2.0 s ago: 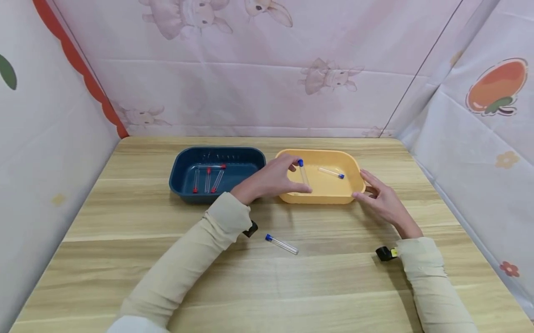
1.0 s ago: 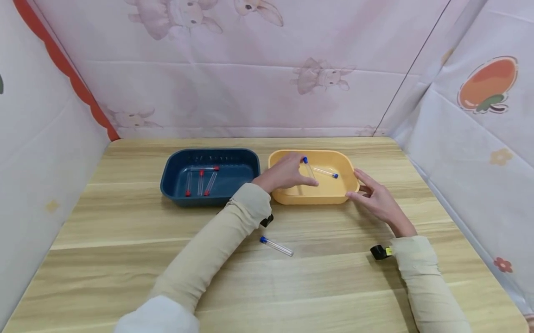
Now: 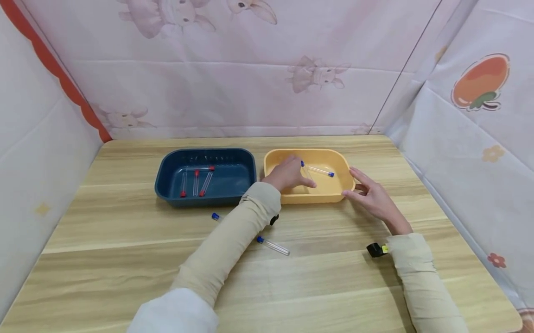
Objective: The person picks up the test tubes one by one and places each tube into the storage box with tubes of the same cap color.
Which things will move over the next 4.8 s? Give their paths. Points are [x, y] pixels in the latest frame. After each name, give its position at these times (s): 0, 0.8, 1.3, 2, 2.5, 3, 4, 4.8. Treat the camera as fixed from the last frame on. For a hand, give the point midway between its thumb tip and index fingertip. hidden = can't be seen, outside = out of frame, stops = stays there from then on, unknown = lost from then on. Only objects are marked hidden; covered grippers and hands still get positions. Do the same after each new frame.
left hand: [304, 179] [305, 177] [304, 166] [293, 161] [267, 176] [250, 193] [233, 216] [224, 219]

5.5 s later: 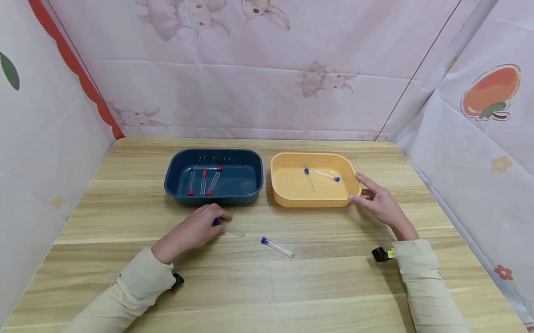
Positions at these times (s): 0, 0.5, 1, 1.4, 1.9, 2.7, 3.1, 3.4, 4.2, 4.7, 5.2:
clear test tube with blue cap: [229, 228] [229, 229] [233, 231] [235, 234] stops
left hand: [226, 224] [225, 230] [227, 234] [232, 238] [236, 241] [240, 234] [239, 233] [238, 235] [237, 237] stops

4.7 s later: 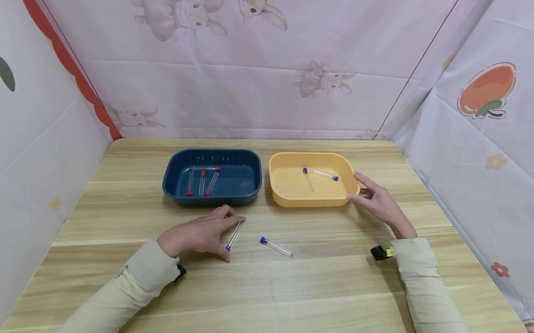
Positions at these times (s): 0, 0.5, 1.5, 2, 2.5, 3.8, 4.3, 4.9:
clear test tube with blue cap: [234, 236] [235, 237] [255, 227] [270, 216] [281, 192] [299, 166] [301, 165] [305, 171]
left hand: [237, 238] [237, 239] [257, 227] [271, 216] [282, 195] [299, 166] [302, 167] [306, 172]

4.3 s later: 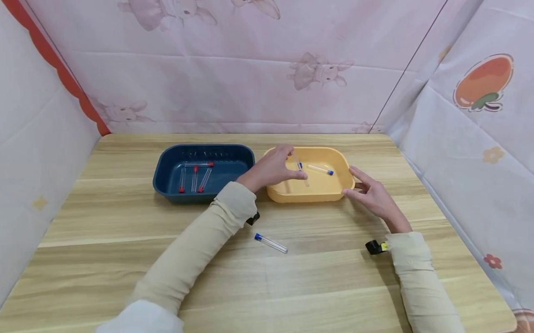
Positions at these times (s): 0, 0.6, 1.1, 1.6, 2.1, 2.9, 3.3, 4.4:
clear test tube with blue cap: [296, 162] [300, 168] [299, 171] [298, 173] [298, 173] [296, 177] stops
left hand: [297, 163] [301, 168] [302, 171] [300, 175] [300, 176] [303, 165] [303, 161] [290, 176]

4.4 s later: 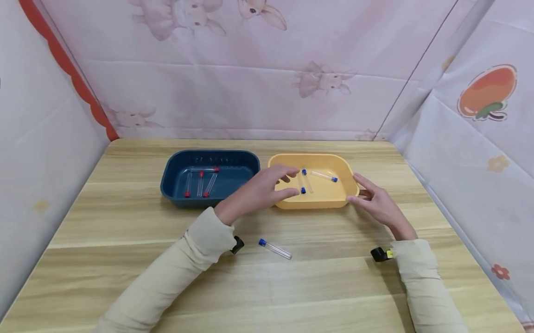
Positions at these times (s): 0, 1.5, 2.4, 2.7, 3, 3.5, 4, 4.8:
left hand: [295, 182] [278, 226] [272, 240] [271, 244] [270, 247] [271, 246] [273, 245] [277, 239]

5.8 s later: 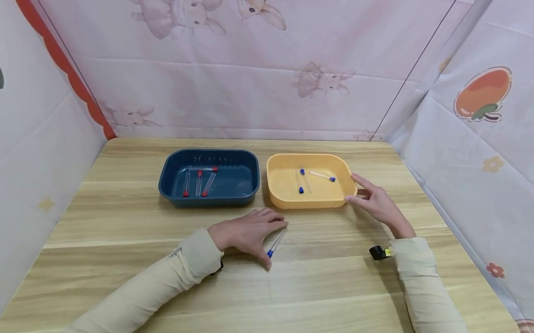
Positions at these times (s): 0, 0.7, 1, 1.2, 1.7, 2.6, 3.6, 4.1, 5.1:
clear test tube with blue cap: [278, 241] [277, 241] [277, 241] [277, 242] [280, 236] [289, 206] [291, 173] [293, 170] [295, 175]
left hand: [278, 244] [279, 243] [278, 244] [278, 244] [282, 237] [290, 209] [293, 180] [294, 172] [295, 178]

